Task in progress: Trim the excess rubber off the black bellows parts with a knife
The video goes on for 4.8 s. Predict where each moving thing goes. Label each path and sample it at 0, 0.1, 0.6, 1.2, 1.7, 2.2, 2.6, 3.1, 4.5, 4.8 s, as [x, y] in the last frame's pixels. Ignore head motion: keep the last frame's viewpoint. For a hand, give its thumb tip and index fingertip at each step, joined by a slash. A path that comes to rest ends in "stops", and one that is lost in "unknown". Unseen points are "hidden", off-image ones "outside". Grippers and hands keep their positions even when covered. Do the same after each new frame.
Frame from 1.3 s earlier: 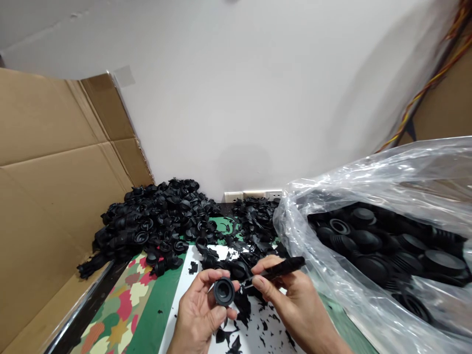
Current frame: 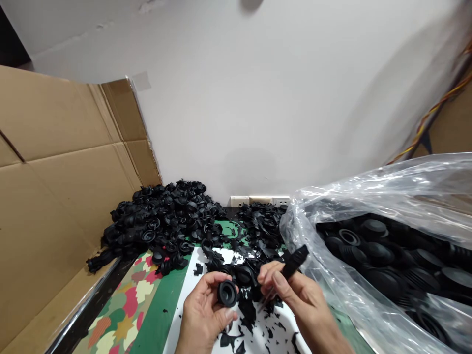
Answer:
black rubber bellows: [228, 294] [227, 294] [227, 292] [233, 295] [240, 299] [239, 298] [239, 299] [240, 301] [242, 303] [238, 298]
black-handled knife: [286, 271] [283, 273] [285, 271] [270, 282] [265, 286] [281, 284] [274, 290] [273, 293] [273, 285] [279, 286]
left hand: [240, 309]/[226, 279] [239, 309]/[226, 277] [234, 306]/[227, 278] [239, 308]/[233, 280] [241, 302]/[237, 284] [242, 308]/[235, 287] [243, 310]/[235, 289] [245, 315]/[238, 292] [245, 316]/[237, 291] [242, 312]/[235, 289]
right hand: [271, 269]/[262, 284] [269, 267]/[262, 287] [269, 270]/[259, 279] [255, 277]/[253, 290] [253, 281]/[250, 288] [256, 291]/[255, 287] [250, 293]/[251, 291] [249, 294]/[249, 297] [253, 285]/[254, 293] [255, 287]/[257, 294]

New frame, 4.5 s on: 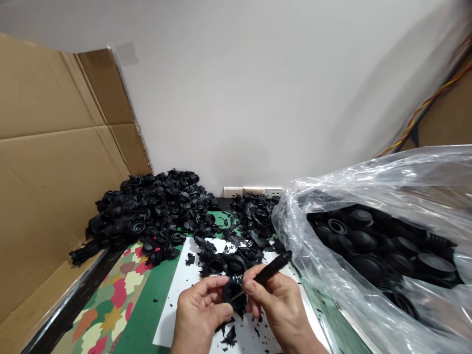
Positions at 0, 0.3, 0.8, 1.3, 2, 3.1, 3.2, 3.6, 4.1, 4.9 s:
black-handled knife: [264, 274] [270, 275] [263, 285] [262, 295] [270, 285] [269, 268] [281, 259] [253, 277] [245, 282] [249, 276]
left hand: [235, 305]/[228, 281] [233, 301]/[225, 279] [235, 300]/[226, 279] [235, 300]/[224, 278] [233, 301]/[224, 279] [233, 309]/[228, 284] [233, 306]/[226, 282] [233, 299]/[225, 280] [233, 293]/[227, 282] [236, 293]/[226, 279]
right hand: [244, 275]/[245, 282] [247, 277]/[248, 284] [240, 288]/[239, 290] [239, 292]/[237, 293] [242, 285]/[243, 285] [253, 264]/[252, 277] [261, 258]/[260, 271] [239, 277]/[239, 283] [238, 287]/[235, 298] [233, 292]/[238, 300]

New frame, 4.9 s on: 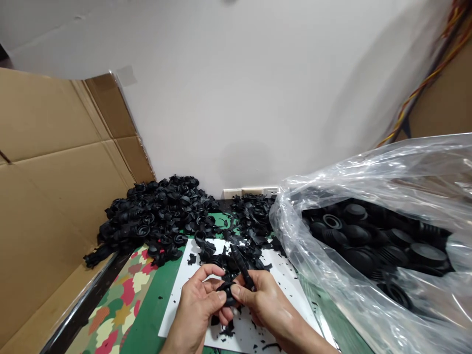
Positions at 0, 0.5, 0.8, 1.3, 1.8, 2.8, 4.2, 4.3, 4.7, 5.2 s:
black rubber bellows: [227, 291] [227, 282] [228, 284] [231, 286] [232, 288] [231, 290] [225, 278] [227, 281] [231, 283] [231, 282]
left hand: [230, 287]/[223, 275] [224, 282]/[217, 280] [221, 280]/[224, 286] [218, 283]/[227, 291] [222, 283]/[227, 298] [222, 284]/[227, 297] [222, 271]/[214, 275] [223, 271]/[216, 277] [222, 281]/[224, 290] [219, 278]/[229, 282]
right hand: [230, 287]/[235, 294] [227, 271]/[237, 293] [228, 268]/[235, 293] [232, 271]/[240, 292] [227, 276]/[237, 295] [232, 272]/[241, 299] [230, 274]/[234, 297] [228, 277]/[233, 296] [230, 272]/[238, 289] [234, 271]/[240, 288]

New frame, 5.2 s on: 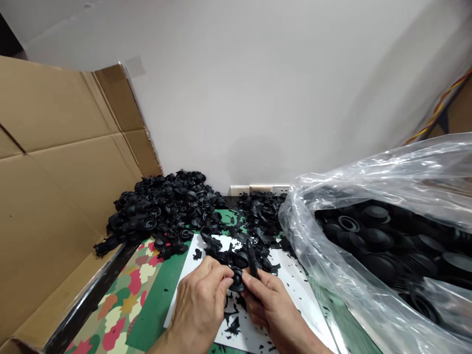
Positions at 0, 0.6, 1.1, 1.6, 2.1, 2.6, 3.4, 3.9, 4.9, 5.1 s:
left hand: [225, 274]/[234, 278] [226, 281]/[231, 291] [219, 271]/[220, 287] [208, 269]/[214, 256] [230, 272]/[226, 274] [229, 270]/[226, 277] [226, 270]/[234, 275] [227, 275]/[232, 286] [227, 270]/[230, 284] [229, 273]/[235, 284]
right hand: [241, 268]/[245, 285] [232, 274]/[238, 292] [234, 270]/[243, 290] [235, 269]/[240, 287] [239, 266]/[238, 284] [242, 265]/[242, 288] [237, 269]/[243, 285] [233, 272]/[239, 289] [236, 268]/[247, 290] [236, 269]/[247, 287]

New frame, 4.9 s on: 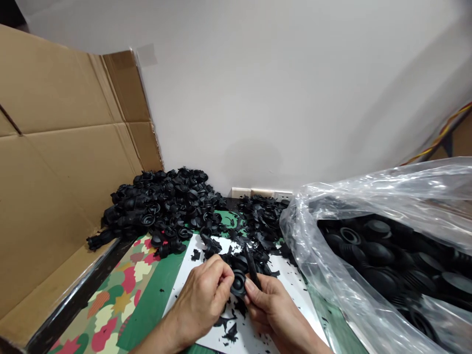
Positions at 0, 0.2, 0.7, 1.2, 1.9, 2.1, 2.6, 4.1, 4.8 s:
black-handled knife: [252, 269] [253, 271] [251, 283] [250, 270] [248, 275] [251, 266] [252, 265] [249, 274] [251, 263]
left hand: [229, 274]/[232, 289] [231, 276]/[236, 289] [235, 280]/[235, 294] [232, 275]/[239, 286] [227, 282]/[235, 295] [217, 264]/[218, 279] [215, 265]/[218, 262] [231, 280]/[237, 289] [201, 263]/[206, 269]
right hand: [241, 273]/[249, 296] [240, 274]/[248, 293] [232, 295]/[244, 299] [243, 280]/[240, 271] [237, 285]/[238, 280] [239, 278]/[244, 288] [239, 274]/[250, 288] [238, 282]/[244, 288] [241, 268]/[253, 293]

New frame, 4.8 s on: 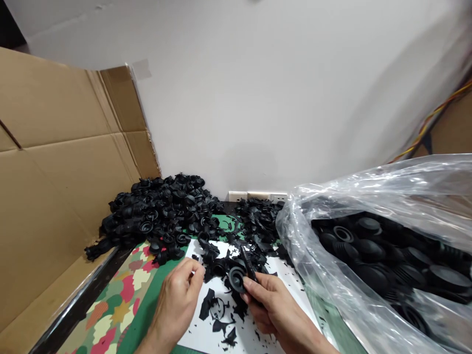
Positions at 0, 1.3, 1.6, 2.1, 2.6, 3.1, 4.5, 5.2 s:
black rubber bellows: [237, 279] [224, 288] [227, 289] [231, 292] [232, 292] [223, 287] [232, 291] [224, 291]
black-handled knife: [248, 265] [286, 267] [275, 274] [268, 285] [269, 296] [286, 267] [254, 275] [248, 275]
left hand: [199, 268]/[205, 274] [221, 272]/[220, 293] [222, 274]/[222, 297] [226, 276]/[225, 300] [229, 275]/[228, 301] [220, 271]/[219, 293] [236, 302]/[228, 279] [225, 294]/[227, 285]
right hand: [237, 271]/[250, 296] [269, 265]/[258, 275] [250, 279]/[249, 275] [241, 290]/[243, 285] [242, 292]/[243, 293] [261, 273]/[258, 278] [236, 276]/[241, 297] [233, 276]/[238, 300]

